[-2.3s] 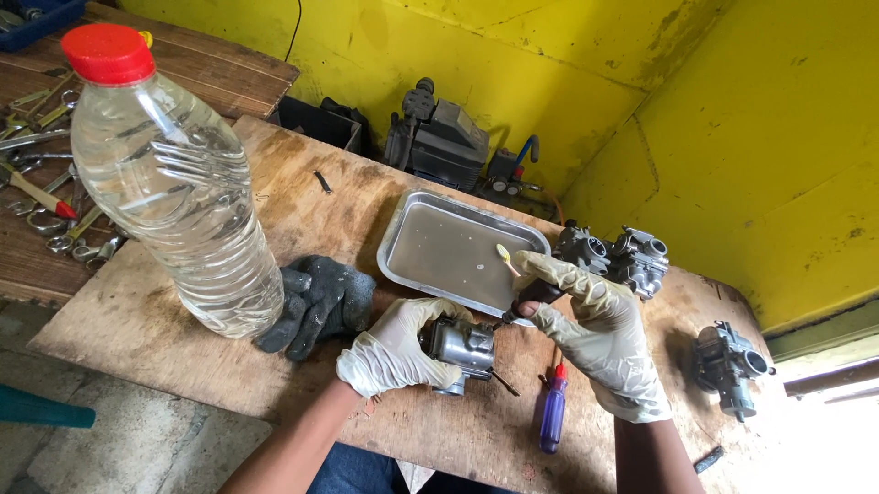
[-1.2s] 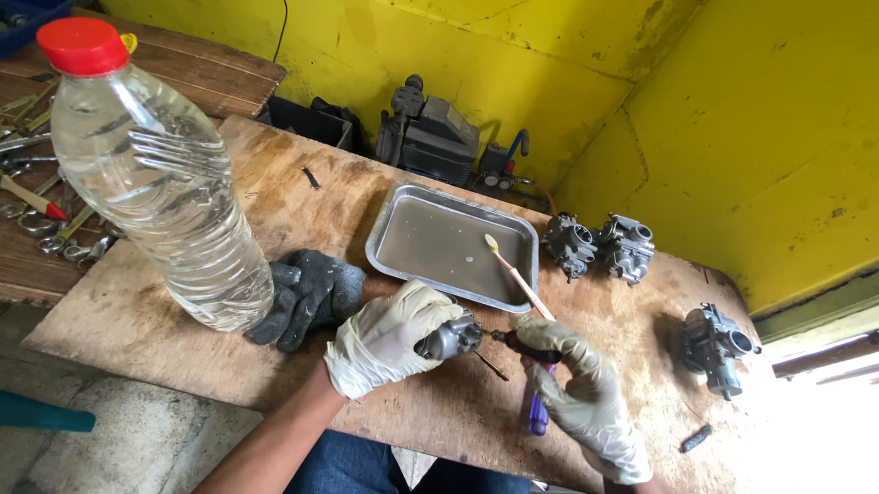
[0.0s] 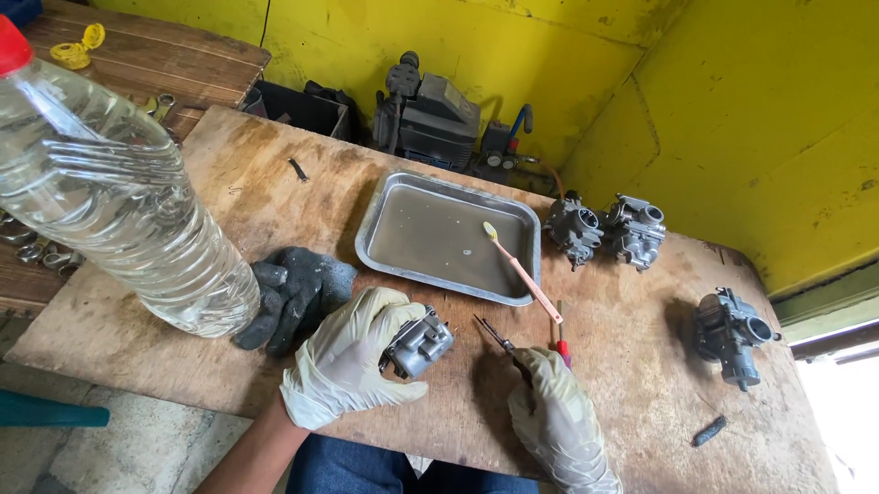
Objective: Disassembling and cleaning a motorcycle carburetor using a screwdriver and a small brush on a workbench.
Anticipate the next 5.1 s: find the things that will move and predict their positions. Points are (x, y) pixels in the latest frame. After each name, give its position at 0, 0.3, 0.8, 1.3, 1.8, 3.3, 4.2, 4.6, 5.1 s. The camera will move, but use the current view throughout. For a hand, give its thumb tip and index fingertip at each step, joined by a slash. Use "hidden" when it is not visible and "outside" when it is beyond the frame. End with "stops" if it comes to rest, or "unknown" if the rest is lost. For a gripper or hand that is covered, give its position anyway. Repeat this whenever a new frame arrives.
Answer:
grey metal carburetor: (415, 343) (416, 344) (430, 367) (444, 369) (446, 377) (448, 374) (448, 362) (451, 360) (448, 368)
screwdriver with dark red-brown handle: (516, 360) (506, 378) (497, 395) (498, 392) (493, 401) (492, 397) (489, 389) (498, 397) (514, 415)
left hand: (421, 384)/(421, 307) (429, 388)/(426, 294) (442, 394)/(454, 324) (453, 403)/(448, 339) (459, 399)/(459, 350) (455, 390)/(449, 356) (455, 376)/(458, 338) (458, 374)/(463, 337) (437, 408)/(488, 334)
right hand: (525, 389)/(518, 355) (528, 401)/(511, 375) (522, 419)/(507, 393) (507, 420)/(505, 396) (498, 429)/(502, 402) (495, 423)/(495, 391) (497, 413)/(491, 388) (493, 411)/(493, 385) (488, 432)/(513, 397)

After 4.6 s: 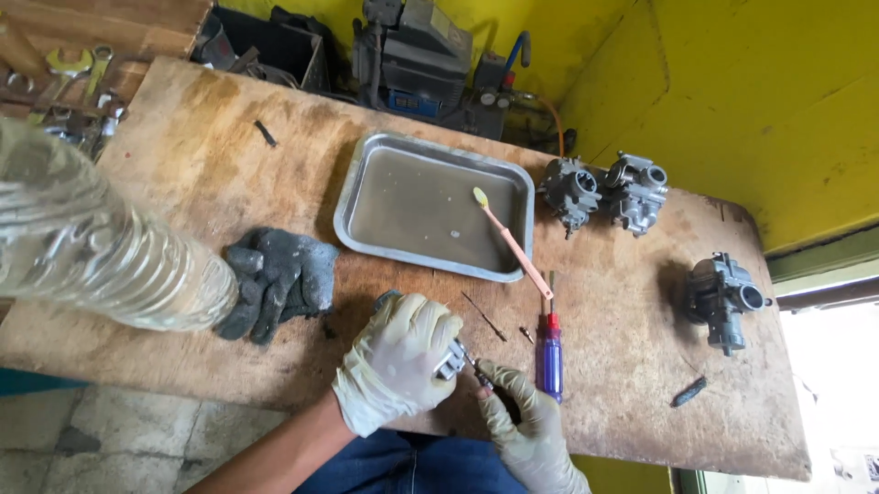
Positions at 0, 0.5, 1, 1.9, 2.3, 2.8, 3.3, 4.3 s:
screwdriver with dark red-brown handle: (486, 381) (502, 397) (477, 357) (476, 337) (498, 362) (485, 374) (495, 373) (492, 372)
left hand: (445, 367)/(450, 332) (427, 394)/(476, 323) (399, 356)/(465, 306) (401, 397)/(442, 308) (405, 378)/(439, 311) (400, 380)/(436, 321) (402, 382)/(433, 322) (404, 375)/(427, 320)
right hand: (481, 397)/(482, 369) (476, 415)/(501, 378) (452, 368)/(471, 335) (448, 342)/(461, 322) (492, 372)/(488, 349) (483, 373)/(472, 364) (498, 384)/(493, 363) (503, 377)/(494, 365)

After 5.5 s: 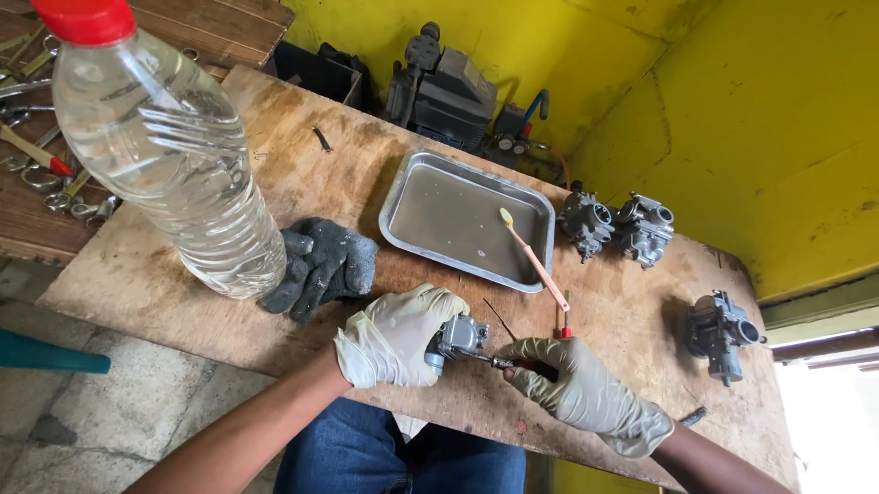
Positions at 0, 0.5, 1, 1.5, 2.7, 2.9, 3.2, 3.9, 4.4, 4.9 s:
screwdriver with dark red-brown handle: (511, 364) (509, 357) (508, 360) (504, 367) (497, 326) (496, 329) (496, 345) (522, 394) (527, 394) (530, 393)
left hand: (427, 373)/(453, 318) (426, 370)/(450, 317) (428, 370)/(449, 318) (426, 364)/(453, 317) (444, 370)/(470, 316) (447, 336)/(462, 301) (463, 342)/(476, 312) (460, 376)/(475, 314) (462, 379)/(473, 321) (480, 353)/(467, 323)
right hand: (498, 372)/(493, 351) (524, 347)/(522, 327) (554, 327)/(561, 325) (527, 376)/(521, 365) (468, 332)/(481, 335) (467, 330)/(477, 338) (471, 354)/(478, 356) (517, 400)/(522, 387) (557, 417)/(541, 391) (557, 411)/(563, 372)

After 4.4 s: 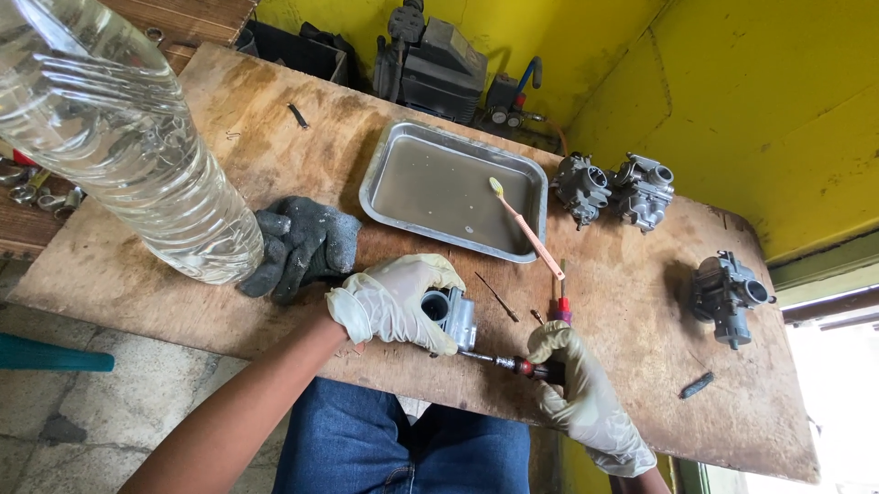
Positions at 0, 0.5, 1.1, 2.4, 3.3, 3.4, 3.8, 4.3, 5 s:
screwdriver with dark red-brown handle: (521, 366) (524, 365) (520, 372) (520, 386) stops
left hand: (450, 353)/(462, 294) (468, 326)/(454, 297) (465, 327)/(455, 299) (467, 323)/(452, 312) stops
right hand: (553, 388)/(534, 362) (552, 381)/(559, 342) (544, 375)/(533, 366) (535, 399)/(526, 382) (509, 388)/(529, 378) (508, 389)/(527, 406) (524, 389)/(523, 359) (514, 387)/(512, 376) (519, 384)/(518, 379)

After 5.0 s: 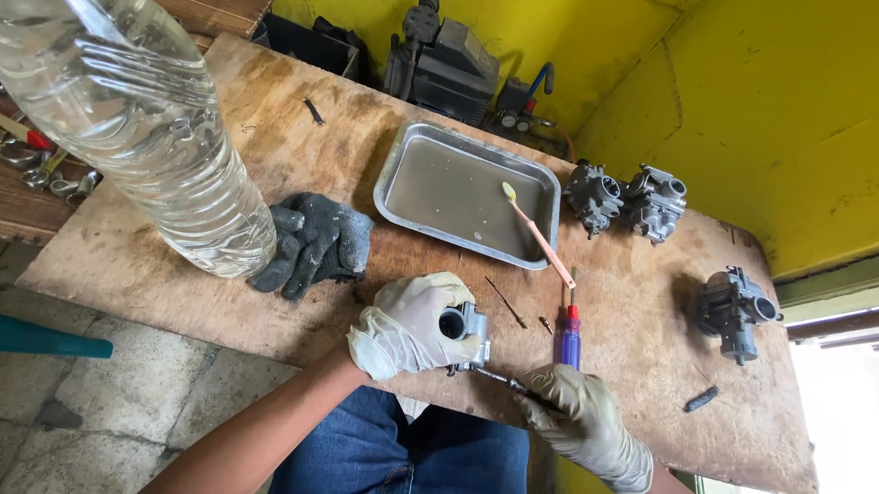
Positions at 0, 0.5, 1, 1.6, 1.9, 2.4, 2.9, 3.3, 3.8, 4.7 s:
left hand: (482, 332)/(466, 317) (479, 333)/(455, 328) (482, 332)/(469, 318) (481, 336)/(469, 318) (480, 335)/(466, 322) (483, 333)/(466, 325) (480, 339)/(470, 316) (481, 338)/(463, 328) (480, 337)/(462, 326) (480, 330)/(451, 333)
right hand: (526, 393)/(526, 389) (515, 394)/(508, 382) (510, 392)/(527, 414) (514, 392)/(509, 390) (532, 408)/(523, 395) (527, 387)/(514, 385) (544, 394)/(511, 372) (512, 395)/(494, 396) (530, 399)/(517, 375) (535, 401)/(514, 379)

